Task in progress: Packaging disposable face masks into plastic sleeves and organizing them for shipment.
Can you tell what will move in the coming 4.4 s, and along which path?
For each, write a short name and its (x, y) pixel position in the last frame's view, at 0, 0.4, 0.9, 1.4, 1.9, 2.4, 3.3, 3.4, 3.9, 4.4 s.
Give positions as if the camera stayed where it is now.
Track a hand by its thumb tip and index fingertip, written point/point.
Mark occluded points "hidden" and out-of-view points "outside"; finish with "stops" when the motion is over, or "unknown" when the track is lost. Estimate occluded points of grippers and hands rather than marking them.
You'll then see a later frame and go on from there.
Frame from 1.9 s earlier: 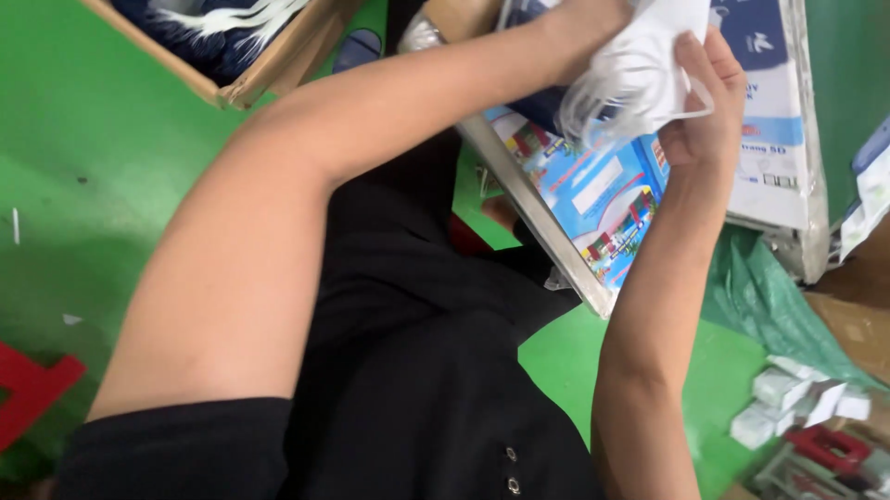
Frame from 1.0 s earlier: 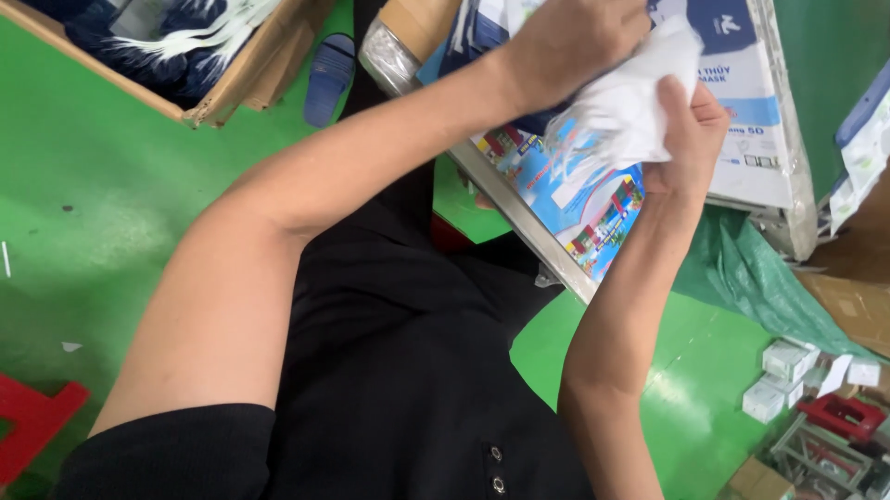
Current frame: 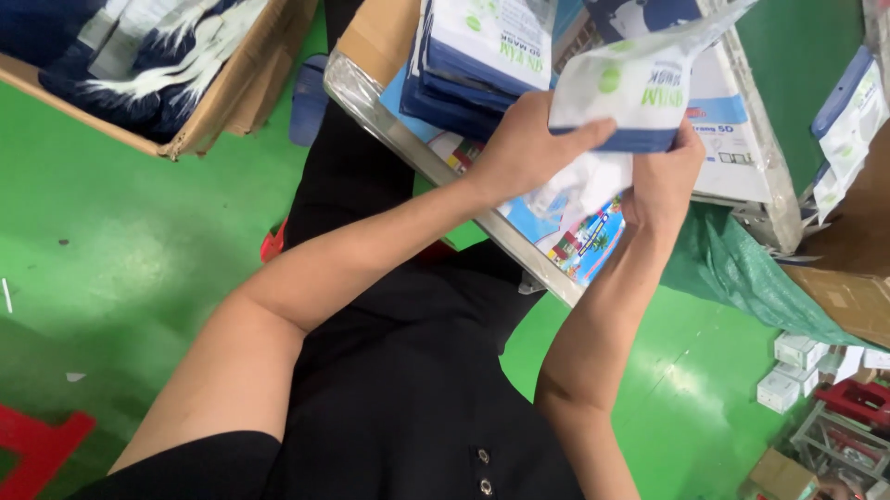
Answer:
stack of white face masks: (591, 181) (600, 148) hidden hidden hidden hidden hidden hidden hidden hidden
white and navy mask pouch: (629, 86) (631, 51) (676, 89) (622, 149) (572, 169) outside hidden hidden hidden hidden
stack of white face masks: hidden hidden hidden hidden outside outside (755, 196) (719, 224) (682, 247) (700, 247)
left hand: (613, 122)/(609, 113) (593, 97)/(594, 87) (622, 143)/(622, 128) (577, 166)/(567, 79) (578, 122)/(576, 115) (754, 6)/outside (592, 194)/(649, 127) (561, 215)/(624, 150) (567, 200)/(568, 176) (559, 201)/(599, 178)
right hand: (633, 116)/(644, 97) (623, 152)/(620, 124) (627, 155)/(650, 135) (667, 184)/(676, 164) (631, 166)/(635, 162) (880, 178)/outside (590, 188)/(619, 166) (574, 201)/(624, 171) (598, 228)/(656, 203) (598, 247)/(607, 228)

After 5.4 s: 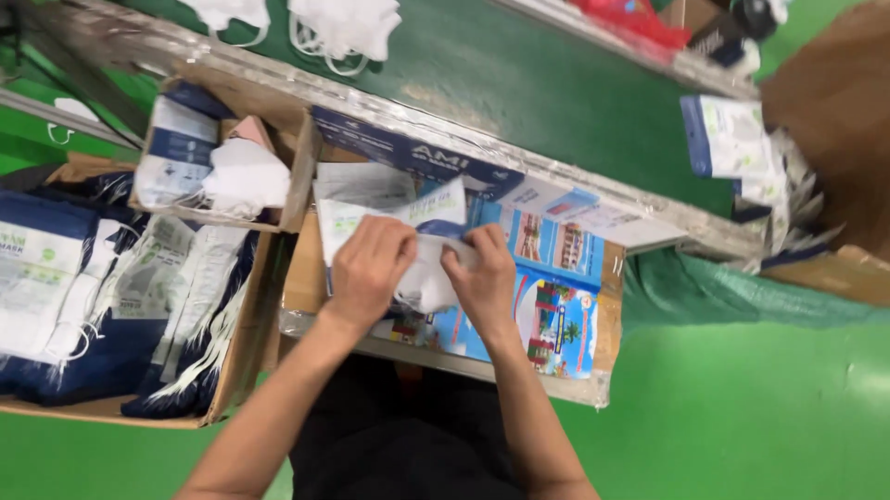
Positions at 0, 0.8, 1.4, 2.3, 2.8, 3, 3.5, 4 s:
stack of white face masks: (427, 278) (528, 275) hidden hidden hidden hidden hidden hidden
white and navy mask pouch: (428, 217) (493, 202) (397, 212) (585, 308) (574, 284) (645, 227) hidden hidden
stack of white face masks: (343, 26) (343, 26) (343, 26) (343, 26) (343, 26) (343, 26) (505, 181) (517, 296)
left hand: (414, 250)/(407, 245) (466, 248)/(461, 233) (419, 261)/(418, 244) (483, 286)/(483, 274) (521, 257)/(516, 254) (458, 131)/(443, 62) (470, 184)/(497, 159) (496, 321)/(508, 252)
right hand: (451, 251)/(464, 242) (505, 262)/(503, 247) (472, 280)/(464, 255) (563, 310)/(571, 300) (549, 291)/(551, 281) (620, 265)/(613, 250) (558, 230)/(588, 191) (502, 314)/(534, 264)

